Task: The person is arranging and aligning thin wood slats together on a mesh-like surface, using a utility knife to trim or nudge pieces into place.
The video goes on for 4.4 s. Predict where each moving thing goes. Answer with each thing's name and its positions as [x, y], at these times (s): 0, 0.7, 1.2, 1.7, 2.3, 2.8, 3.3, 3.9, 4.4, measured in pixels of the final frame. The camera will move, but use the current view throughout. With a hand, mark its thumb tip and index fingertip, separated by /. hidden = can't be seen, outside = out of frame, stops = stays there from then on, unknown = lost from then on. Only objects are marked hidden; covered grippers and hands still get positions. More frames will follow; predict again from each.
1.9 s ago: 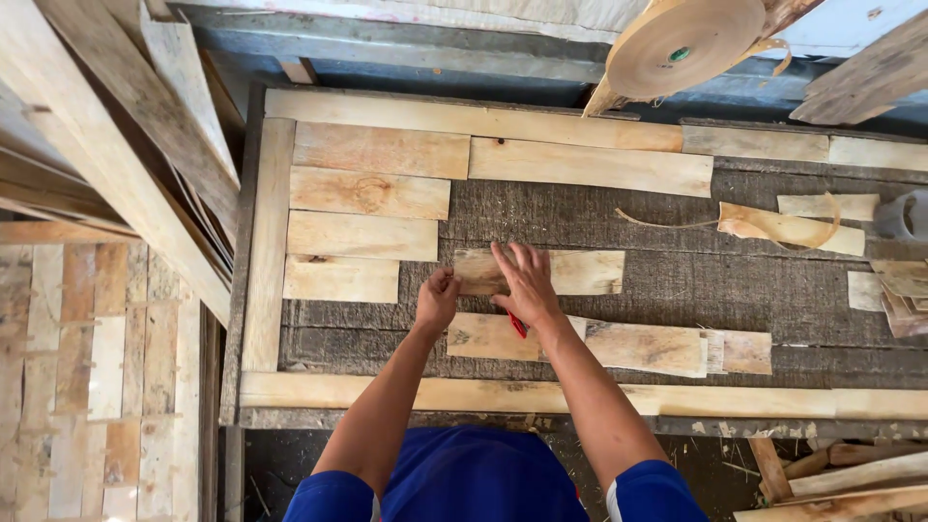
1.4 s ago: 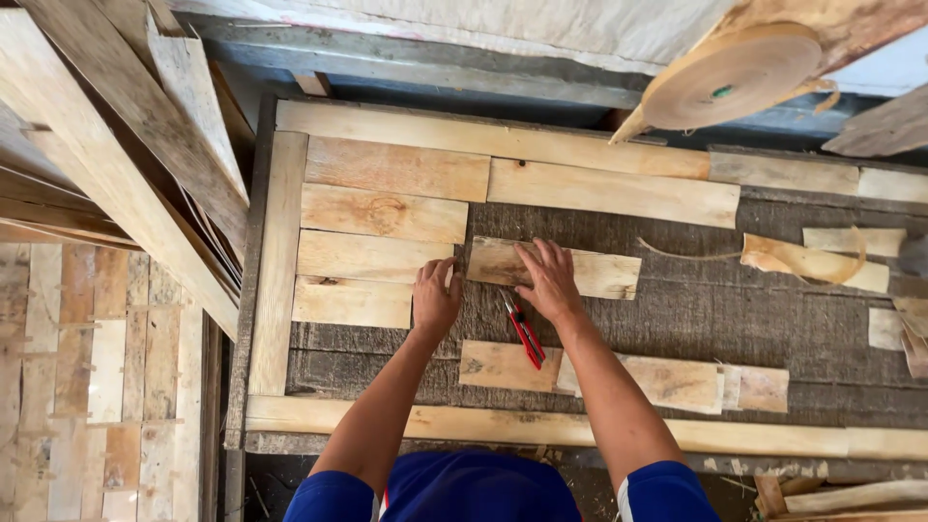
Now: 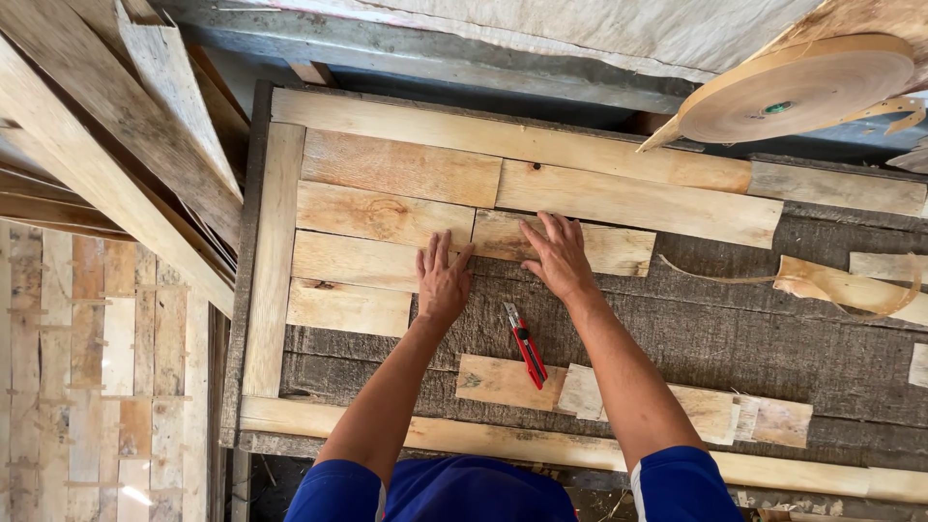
left hand: [465, 271]/[471, 244] [462, 267]/[467, 241] [463, 268]/[467, 240] [462, 269]/[465, 242] [463, 269]/[466, 242] [463, 269]/[466, 241] [465, 297]/[466, 271] [490, 350]/[481, 349] [525, 341]/[523, 335]
right hand: [524, 270]/[523, 224] [515, 265]/[516, 231] [518, 267]/[520, 227] [519, 269]/[520, 222] [519, 268]/[518, 228] [519, 267]/[518, 228] [560, 300]/[566, 274] [561, 372]/[572, 348] [604, 344]/[615, 321]

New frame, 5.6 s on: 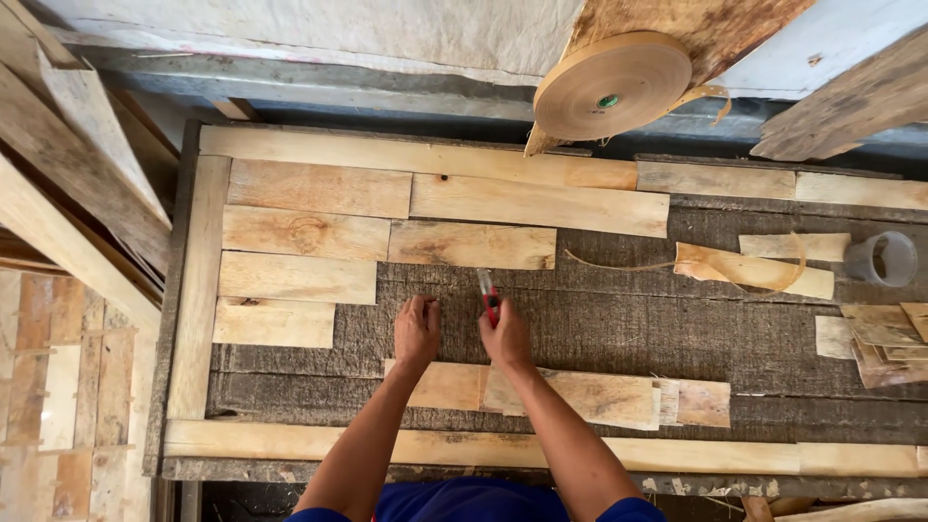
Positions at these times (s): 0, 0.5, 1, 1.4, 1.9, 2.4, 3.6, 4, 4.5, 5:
red utility knife: [490, 302] [542, 249] [548, 242] [564, 262] [558, 341] [551, 343] [539, 348] [531, 360] [525, 360] [527, 351]
long pale wood slat with a knot: [539, 204] [539, 204] [541, 202] [556, 218] [537, 294] [526, 309] stops
left hand: [435, 303]/[432, 302] [458, 270]/[453, 257] [453, 271]/[448, 262] [444, 267]/[441, 263] [414, 302]/[405, 297] [464, 323]/[457, 308] [471, 348]/[499, 322] [467, 337]/[497, 323] [489, 333]/[493, 326] [485, 334]/[484, 313]
right hand: [483, 315]/[495, 310] [533, 233]/[536, 219] [544, 213]/[542, 220] [561, 246]/[560, 231] [553, 327]/[546, 311] [537, 340]/[539, 339] [538, 354]/[546, 362] [532, 365]/[539, 361] [522, 373]/[531, 355] [516, 344]/[531, 327]

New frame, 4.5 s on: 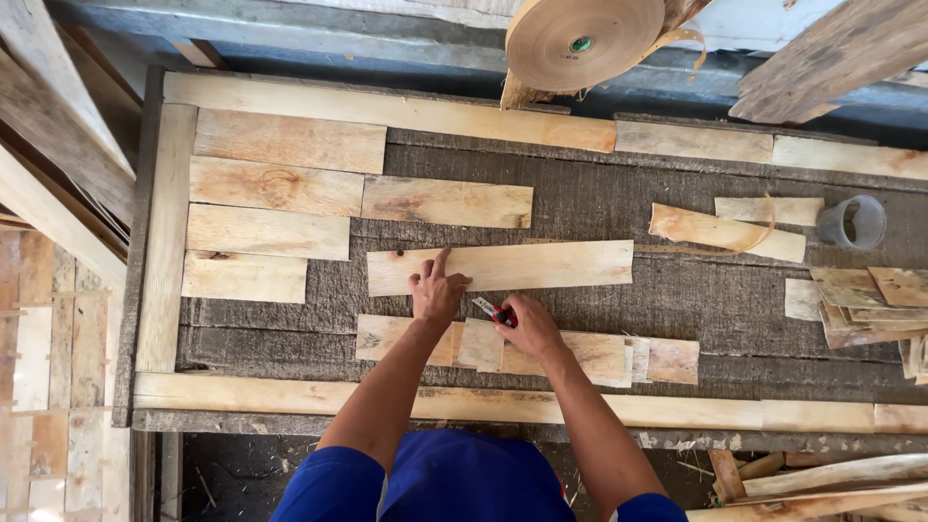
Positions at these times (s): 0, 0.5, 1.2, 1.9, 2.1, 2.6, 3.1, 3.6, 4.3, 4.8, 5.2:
long pale wood slat with a knot: [499, 267] [498, 265] [501, 265] [514, 188] [518, 168] [510, 155] stops
left hand: [463, 288]/[468, 281] [460, 290]/[459, 269] [459, 296]/[461, 260] [465, 215]/[469, 182] [462, 200]/[461, 165] [469, 198]/[454, 159] stops
right hand: [496, 327]/[506, 309] [489, 298]/[505, 281] [499, 300]/[502, 258] [510, 223]/[509, 175] [513, 201]/[510, 154] [507, 189]/[503, 142] [506, 186]/[503, 139] [504, 187]/[503, 143] [501, 187]/[504, 147] [507, 176]/[519, 150] [514, 168]/[541, 137]

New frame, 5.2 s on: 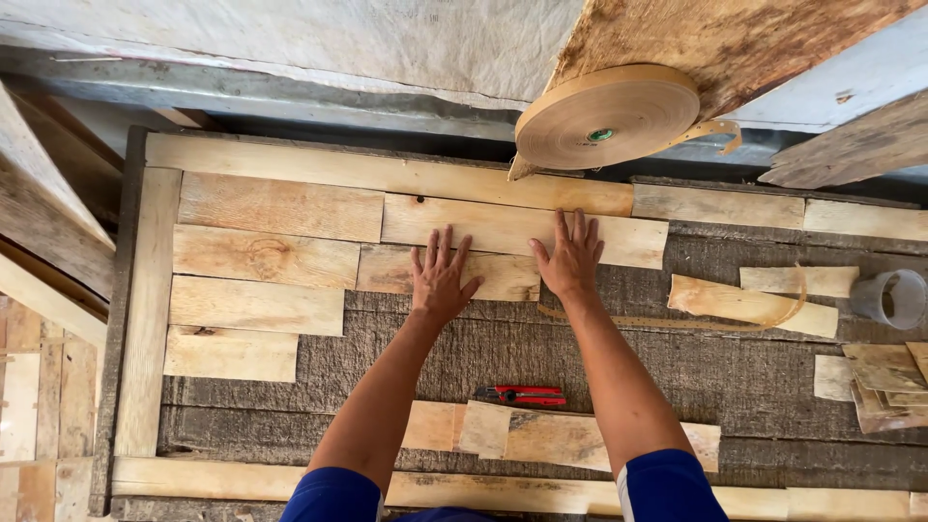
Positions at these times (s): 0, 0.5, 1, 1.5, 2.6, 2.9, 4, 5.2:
left hand: [483, 277]/[466, 233] [483, 279]/[467, 234] [484, 279]/[468, 235] [487, 298]/[466, 237] stops
right hand: [530, 242]/[561, 209] [537, 243]/[561, 210] [542, 258]/[561, 228] [516, 284]/[540, 261] [528, 289]/[542, 264] [527, 289]/[541, 265] [511, 303]/[531, 271] [510, 300]/[531, 268]

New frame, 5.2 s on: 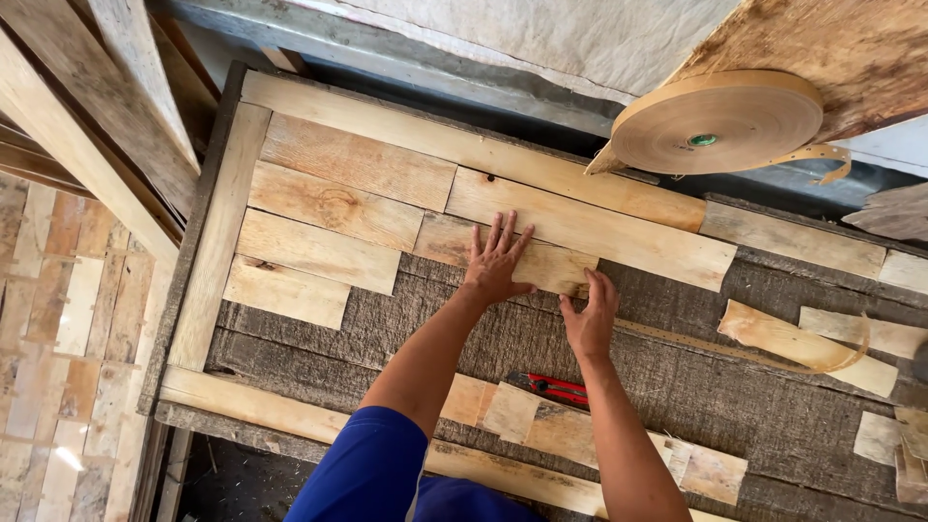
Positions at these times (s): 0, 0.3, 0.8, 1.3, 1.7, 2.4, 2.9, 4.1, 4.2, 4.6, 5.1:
red utility knife: [550, 387] [550, 387] [550, 387] [550, 387] [550, 387] [550, 387] [550, 387] [605, 401] [606, 396] [632, 408] [567, 380]
short tan wood slat: [583, 435] [583, 435] [583, 435] [583, 435] [583, 435] [583, 435] [583, 435] [583, 435] [596, 438] [546, 397] [494, 339]
left hand: [535, 296]/[531, 224] [535, 295]/[532, 224] [535, 296]/[532, 225] [534, 295]/[533, 225] [534, 295]/[533, 224] [535, 302]/[530, 225] [496, 320]/[495, 289] [552, 434]/[552, 401] [550, 421]/[550, 401] [497, 364]/[499, 353] [431, 340]/[435, 333]
right hand: [559, 298]/[587, 270] [561, 297]/[587, 270] [561, 298]/[589, 271] [563, 297]/[589, 271] [562, 298]/[589, 271] [565, 299]/[593, 270] [585, 349]/[595, 328] [610, 408]/[618, 398] [612, 406]/[623, 396] [612, 392]/[622, 393] [542, 371]/[540, 358]

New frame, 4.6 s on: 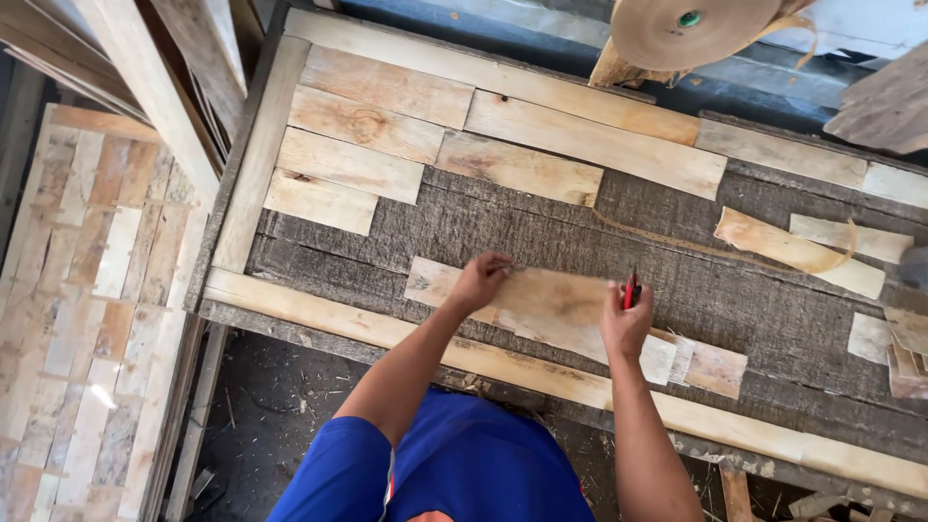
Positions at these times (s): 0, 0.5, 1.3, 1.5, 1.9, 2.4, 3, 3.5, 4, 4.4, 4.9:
red utility knife: [631, 293] [574, 277] [533, 250] [552, 262] [556, 267] [560, 248] [562, 244] [567, 243] [476, 238] [417, 236] [403, 233]
short tan wood slat: [552, 296] [506, 248] [465, 243] [463, 237] [486, 230] [488, 221] [491, 218] [500, 223] [495, 217] stops
left hand: [508, 271]/[509, 263] [448, 251]/[451, 247] [442, 233]/[446, 238] [438, 231]/[439, 238] [452, 235]/[456, 244] [442, 247]/[444, 227] [440, 254]/[446, 227] [429, 247]/[434, 221] [407, 235]/[406, 203] [399, 241]/[407, 204] [399, 246]/[412, 207]
right hand: [613, 285]/[622, 288] [549, 273]/[548, 265] [514, 249]/[509, 245] [532, 260]/[530, 255] [530, 267]/[537, 264] [537, 250]/[545, 245] [540, 246]/[547, 240] [546, 245]/[554, 239] [470, 244]/[475, 246] [411, 250]/[430, 219] [402, 248]/[420, 218]

